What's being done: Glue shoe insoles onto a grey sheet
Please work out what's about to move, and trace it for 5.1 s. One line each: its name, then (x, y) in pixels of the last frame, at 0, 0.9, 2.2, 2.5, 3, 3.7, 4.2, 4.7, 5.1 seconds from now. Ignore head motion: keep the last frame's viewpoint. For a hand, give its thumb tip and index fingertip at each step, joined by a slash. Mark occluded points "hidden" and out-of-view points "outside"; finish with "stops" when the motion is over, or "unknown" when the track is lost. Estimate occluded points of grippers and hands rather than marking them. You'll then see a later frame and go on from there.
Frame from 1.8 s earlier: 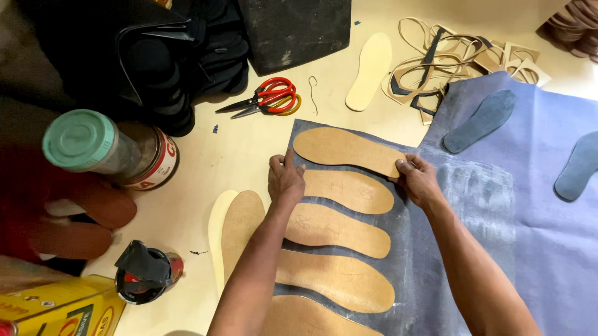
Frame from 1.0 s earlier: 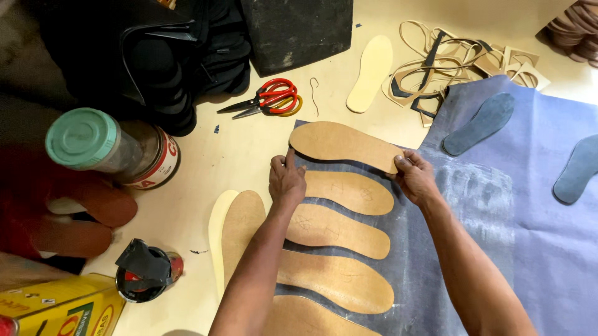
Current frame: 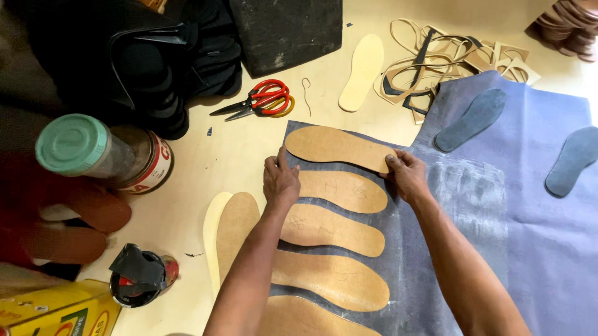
tan insole: (338, 148) (351, 149) (346, 151) (344, 154) (342, 153) (340, 149) (333, 148) stops
left hand: (295, 167)/(283, 149) (320, 164)/(362, 133) (332, 168)/(343, 155) (351, 177)/(347, 155) (350, 178)/(336, 147) (334, 170)/(320, 155) (372, 201)/(364, 179) (370, 202)/(361, 178) (371, 202)/(359, 176)
right hand: (388, 156)/(391, 151) (404, 153)/(396, 155) (385, 189)/(376, 169) (387, 191)/(377, 170) (388, 192)/(379, 168) (418, 169)/(419, 161) (356, 172)/(366, 147) (356, 172)/(360, 145) (364, 158)/(362, 140)

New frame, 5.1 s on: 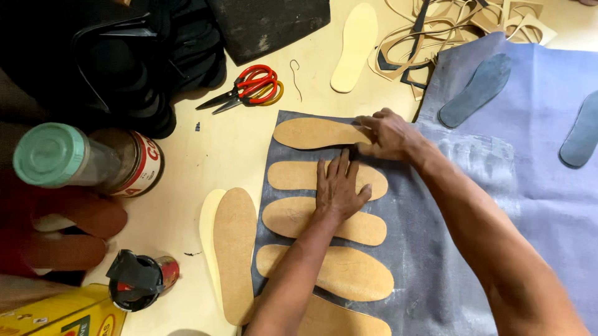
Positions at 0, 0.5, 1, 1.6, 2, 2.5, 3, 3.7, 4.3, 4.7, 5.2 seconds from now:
tan insole: (324, 133) (303, 91) (323, 146) (335, 134) (333, 133) (334, 134) (345, 133) (355, 136) (350, 142) stops
left hand: (369, 187)/(355, 161) (371, 187)/(343, 144) (285, 135)/(278, 128) (290, 146)/(276, 130) (289, 146)/(274, 131) (289, 149)/(273, 134) (323, 158)/(349, 111) (327, 154)/(357, 129) (350, 166)/(346, 143) (327, 158)/(328, 139) (303, 145)/(287, 135)
right hand: (358, 143)/(356, 123) (327, 114)/(322, 73) (360, 171)/(367, 137) (379, 142)/(387, 128) (381, 138)/(390, 127) (378, 139)/(387, 128) (378, 135)/(388, 122) (390, 163)/(377, 142) (368, 172)/(367, 153) (340, 166)/(339, 144) (338, 173)/(358, 147)

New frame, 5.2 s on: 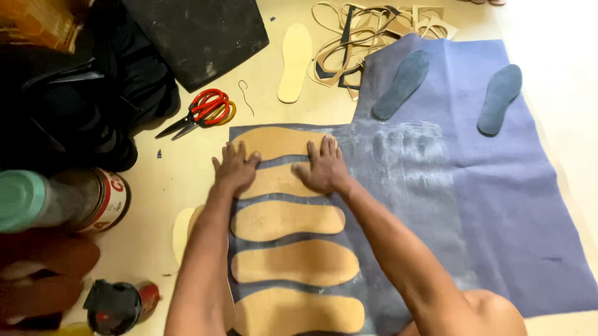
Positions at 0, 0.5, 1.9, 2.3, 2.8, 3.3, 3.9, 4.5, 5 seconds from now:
tan insole: (195, 221) (195, 221) (221, 220) (284, 263) (308, 265) (220, 228) (209, 247) stops
cream insole with tan back: (181, 238) (181, 238) (190, 234) (267, 290) (270, 318) (433, 240) (399, 246) (391, 244) (370, 260)
left hand: (257, 149)/(244, 143) (237, 297)/(204, 265) (208, 278)/(212, 239) outside/(284, 317) outside/(275, 324) (263, 284)/(233, 255) (299, 299)/(300, 265) (289, 305)/(290, 273) (336, 331)/(317, 281)
right hand: (294, 169)/(309, 143) (324, 331)/(312, 293) (292, 321)/(291, 307) outside/(304, 301) outside/(342, 319) (454, 269)/(434, 258) (399, 274)/(410, 258) (403, 280)/(407, 262) (385, 327)/(394, 288)

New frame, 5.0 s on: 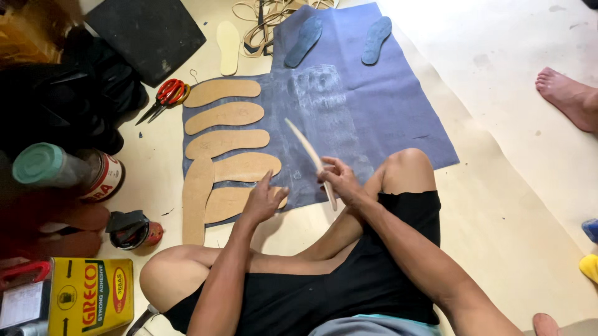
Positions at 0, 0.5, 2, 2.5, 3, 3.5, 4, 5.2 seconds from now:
cream insole with tan back: (312, 160) (278, 160) (231, 181) stops
cream insole with tan back: (228, 48) (228, 48) (228, 48) (229, 46) (237, 71) (297, 172) (318, 172) (333, 181)
left hand: (287, 190)/(271, 172) (268, 164)/(264, 152) (241, 87)/(230, 78) (234, 64)/(218, 59) (214, 100)/(224, 98) (257, 170)/(265, 177) (282, 185)/(275, 181) (282, 200)/(289, 191)
right hand: (317, 176)/(323, 158) (313, 192)/(318, 167) unknown

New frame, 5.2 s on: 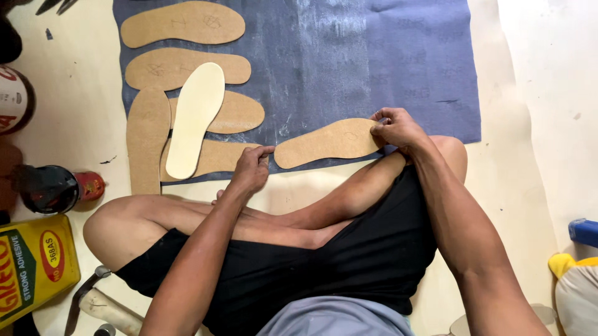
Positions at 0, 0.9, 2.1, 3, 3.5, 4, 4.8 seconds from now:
cream insole with tan back: (195, 119) (195, 119) (195, 119) (171, 88) (172, 112) stops
cream insole with tan back: (329, 143) (328, 142) (382, 58) (318, 51) (189, 76) stops
large blue-grey sheet: (327, 56) (327, 56) (326, 41) (319, 31) stops
small red glue can: (87, 186) (87, 186) (87, 186) (87, 186) (87, 186) (80, 186) (234, 131)
round black and red lid: (50, 192) (50, 192) (50, 192) (50, 192) (50, 192) (49, 192) (225, 128)
flat black glue spreader: (40, 179) (40, 179) (40, 179) (40, 179) (40, 179) (41, 175) (246, 115)
left hand: (262, 160)/(273, 149) (262, 159)/(274, 149) (269, 112)/(255, 86) (203, 133)/(173, 97) (125, 153)/(66, 120) (76, 184)/(1, 209) (246, 154)/(211, 101)
right hand: (372, 129)/(371, 121) (373, 129)/(370, 120) (420, 80)/(413, 74) (339, 75)/(346, 67) (237, 157)/(232, 148) (278, 164)/(273, 163) (279, 147)/(286, 107)

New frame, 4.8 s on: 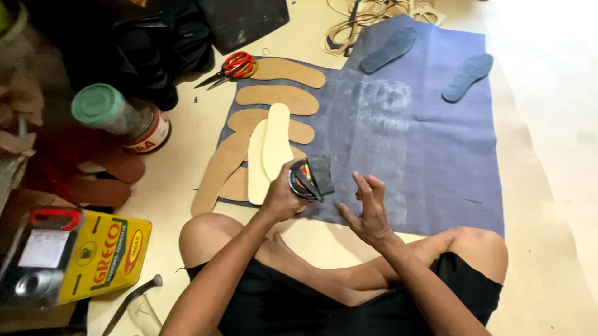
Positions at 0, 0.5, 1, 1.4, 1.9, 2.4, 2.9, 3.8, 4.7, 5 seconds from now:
small red glue can: (304, 187) (329, 191) (337, 191) (334, 190) (332, 184) (332, 184) (330, 183) (330, 185) (330, 185) (326, 190)
round black and red lid: (305, 180) (332, 185) (338, 184) (335, 182) (312, 168) (299, 162) (289, 173) stops
flat black glue spreader: (320, 175) (358, 177) (374, 167) (374, 167) (381, 168) (363, 177) (342, 171) (337, 165) (384, 162) (437, 107)
left hand: (315, 202)/(300, 160) (336, 203)/(332, 165) (348, 202)/(342, 159) (348, 201)/(335, 158) (316, 162)/(310, 152) (312, 174)/(293, 141) (342, 204)/(318, 164) (336, 201)/(327, 173) stops
right hand: (340, 203)/(354, 174) (361, 179)/(357, 169) (351, 208)/(381, 171) (338, 200)/(371, 168) (370, 188)/(382, 167) (359, 183)/(363, 180) (342, 177)/(342, 174) (340, 169)/(341, 168) (385, 164)/(388, 165) (436, 110)/(438, 115)

